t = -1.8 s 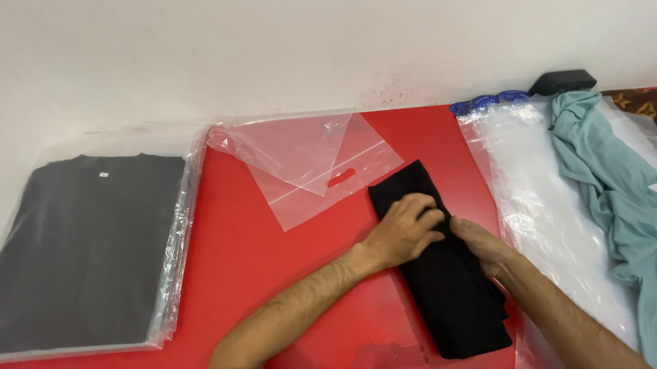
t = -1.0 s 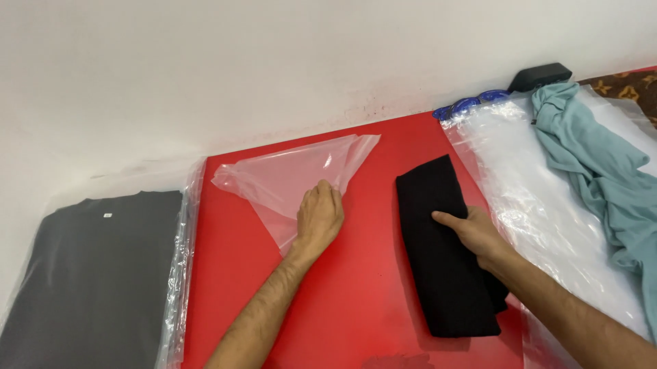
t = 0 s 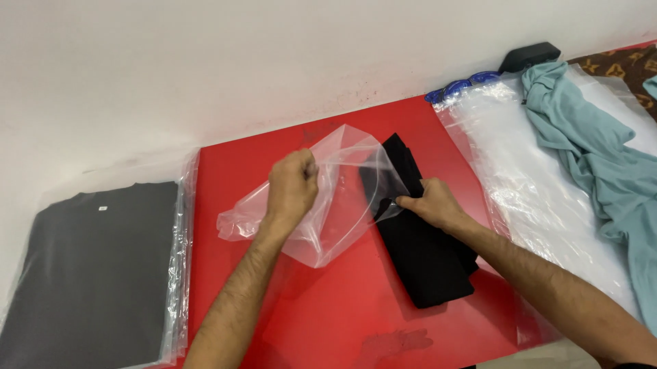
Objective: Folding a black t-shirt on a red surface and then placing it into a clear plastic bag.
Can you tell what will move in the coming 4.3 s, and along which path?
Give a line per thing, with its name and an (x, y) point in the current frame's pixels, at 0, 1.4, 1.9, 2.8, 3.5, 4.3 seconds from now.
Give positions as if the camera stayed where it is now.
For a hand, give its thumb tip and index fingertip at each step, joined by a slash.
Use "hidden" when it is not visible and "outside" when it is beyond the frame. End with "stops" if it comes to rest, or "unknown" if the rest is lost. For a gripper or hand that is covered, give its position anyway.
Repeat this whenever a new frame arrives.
black t-shirt: (417, 228) (368, 214) (380, 233) (366, 205) (350, 188) (343, 204)
clear plastic zip bag: (320, 198) (355, 206) (357, 204) (351, 212) (359, 215) (359, 220)
left hand: (316, 171)/(310, 174) (416, 226)/(410, 215) (329, 168)/(327, 137) (389, 309)/(385, 236) (314, 211)/(288, 192) (254, 199)/(249, 189)
right hand: (397, 200)/(406, 204) (371, 212)/(379, 201) (355, 219)/(372, 213) (365, 191)/(359, 188) (331, 170)/(333, 150) (280, 204)/(274, 181)

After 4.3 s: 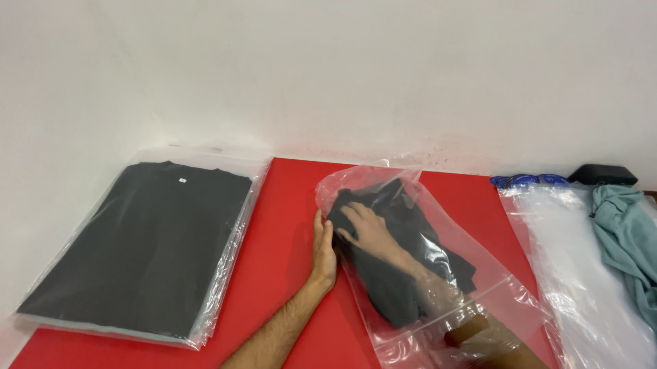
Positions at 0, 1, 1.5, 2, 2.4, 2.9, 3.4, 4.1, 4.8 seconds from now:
black t-shirt: (400, 251) (396, 220) (399, 222) (401, 235) (402, 237) (401, 240) (403, 241) (407, 242) (399, 233)
clear plastic zip bag: (421, 272) (421, 253) (422, 254) (421, 257) (419, 260) (419, 260) (421, 264) (424, 266) (418, 259)
left hand: (327, 219)/(318, 208) (348, 226)/(339, 211) (344, 227)/(333, 207) (334, 204)/(315, 184) (330, 207)/(314, 189) (318, 204)/(308, 187) (306, 194)/(303, 185) (401, 257)/(391, 222) (448, 367)/(465, 318)
right hand: (341, 231)/(340, 208) (371, 258)/(362, 243) (404, 295)/(388, 280) (415, 292)/(425, 298) (417, 249)/(439, 227) (405, 271)/(409, 242) (406, 279)/(409, 248) (406, 276)/(409, 245) (398, 267)/(400, 236)

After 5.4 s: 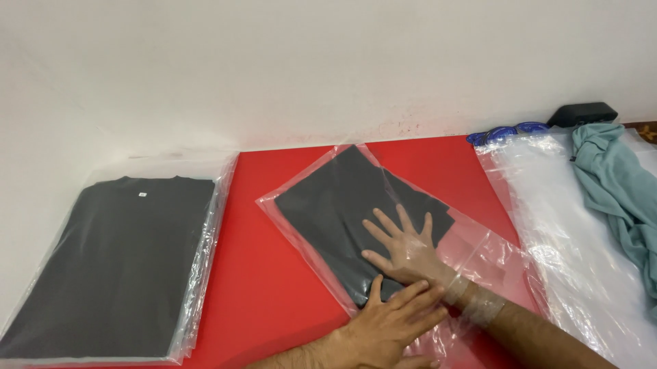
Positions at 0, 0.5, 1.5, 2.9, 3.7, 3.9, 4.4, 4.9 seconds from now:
black t-shirt: (361, 220) (361, 229) (360, 226) (350, 225) (329, 223) stops
clear plastic zip bag: (390, 251) (384, 255) (387, 248) (379, 242) (351, 238) stops
left hand: (434, 361)/(447, 309) (341, 185)/(334, 172) (341, 189)/(330, 176) (373, 188)/(367, 174) (358, 190)/(352, 173) (349, 188)/(341, 170) (435, 222)/(429, 198) (434, 223)/(429, 198)
right hand: (365, 253)/(365, 220) (432, 230)/(438, 206) (450, 209)/(454, 213) (394, 231)/(404, 205) (431, 284)/(420, 244) (487, 262)/(476, 257) (544, 130)/(540, 119) (544, 116)/(539, 114)

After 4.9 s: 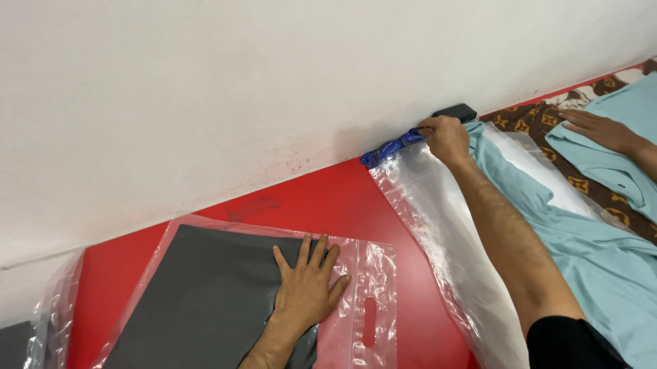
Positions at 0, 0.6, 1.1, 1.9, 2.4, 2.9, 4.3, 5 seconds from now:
clear plastic zip bag: (255, 313) (255, 313) (255, 313) (263, 334) (258, 335) (256, 340) outside outside
blue oval label: (419, 133) (357, 268) (339, 315) (384, 270) (391, 283) (380, 292) (268, 349) (269, 342)
left hand: (348, 276)/(337, 246) (350, 284)/(354, 282) (328, 327)/(330, 341) outside/(376, 361) (370, 343)/(371, 362) (353, 335)/(355, 358) outside (335, 330)/(331, 321)
right hand: (423, 129)/(418, 127) (366, 266)/(366, 257) (332, 323)/(337, 331) (393, 252)/(386, 262) (392, 267)/(388, 263) (405, 290)/(376, 267) (289, 342)/(283, 325) (319, 355)/(304, 322)

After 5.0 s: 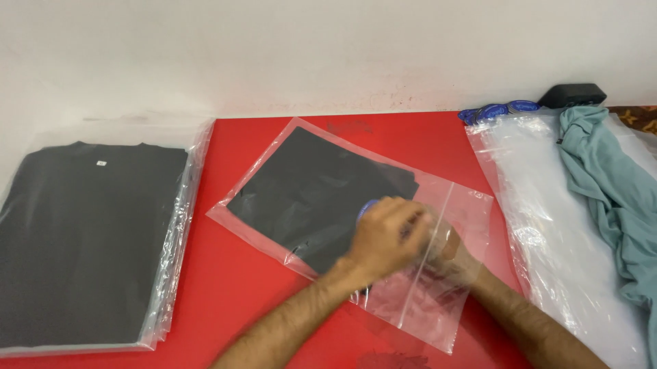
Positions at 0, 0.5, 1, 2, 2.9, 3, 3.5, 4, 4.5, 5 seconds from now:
clear plastic zip bag: (354, 228) (353, 213) stops
left hand: (428, 218)/(423, 213) (354, 228)/(336, 200) (302, 204)/(286, 181) (303, 206)/(282, 183) (414, 176)/(425, 166) (415, 177)/(426, 167) (415, 175)/(430, 168) (425, 184)/(429, 168) (428, 187)/(428, 166) (429, 186)/(426, 163)
right hand: (397, 244)/(391, 216) (526, 210)/(506, 197) (368, 201)/(374, 175) (403, 202)/(401, 185) (428, 184)/(428, 174) (427, 184)/(429, 171) (438, 192)/(424, 178) (447, 219)/(423, 207) (432, 262)/(416, 253) (422, 309)/(410, 296)

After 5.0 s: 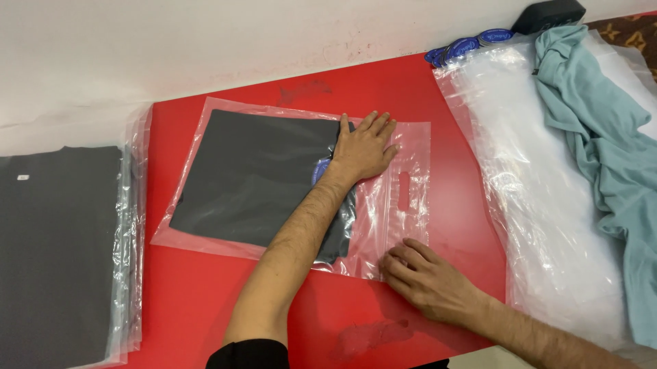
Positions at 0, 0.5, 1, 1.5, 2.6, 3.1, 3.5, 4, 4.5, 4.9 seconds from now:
black t-shirt: (267, 182) (267, 182) (293, 270) (337, 236) (331, 241) (300, 254) (87, 280) outside outside outside
clear plastic zip bag: (298, 191) (298, 191) (296, 250) (330, 217) (323, 224) (289, 241) (64, 254) outside outside outside
blue oval label: (323, 171) (323, 171) (308, 199) (308, 175) (305, 181) (269, 197) (59, 198) outside outside outside
left hand: (397, 146)/(393, 119) (392, 141)/(386, 116) (323, 148)/(300, 128) (296, 134)/(260, 116) (259, 206)/(233, 210) (228, 213)/(205, 184) outside outside outside outside
right hand: (396, 280)/(384, 268) (403, 290)/(391, 275) (433, 179)/(428, 174) (342, 114)/(368, 108) (366, 171)/(395, 165) (356, 165)/(354, 160) (202, 182)/(203, 167) (65, 199)/(86, 176) (71, 200)/(97, 176) (198, 191)/(198, 183)

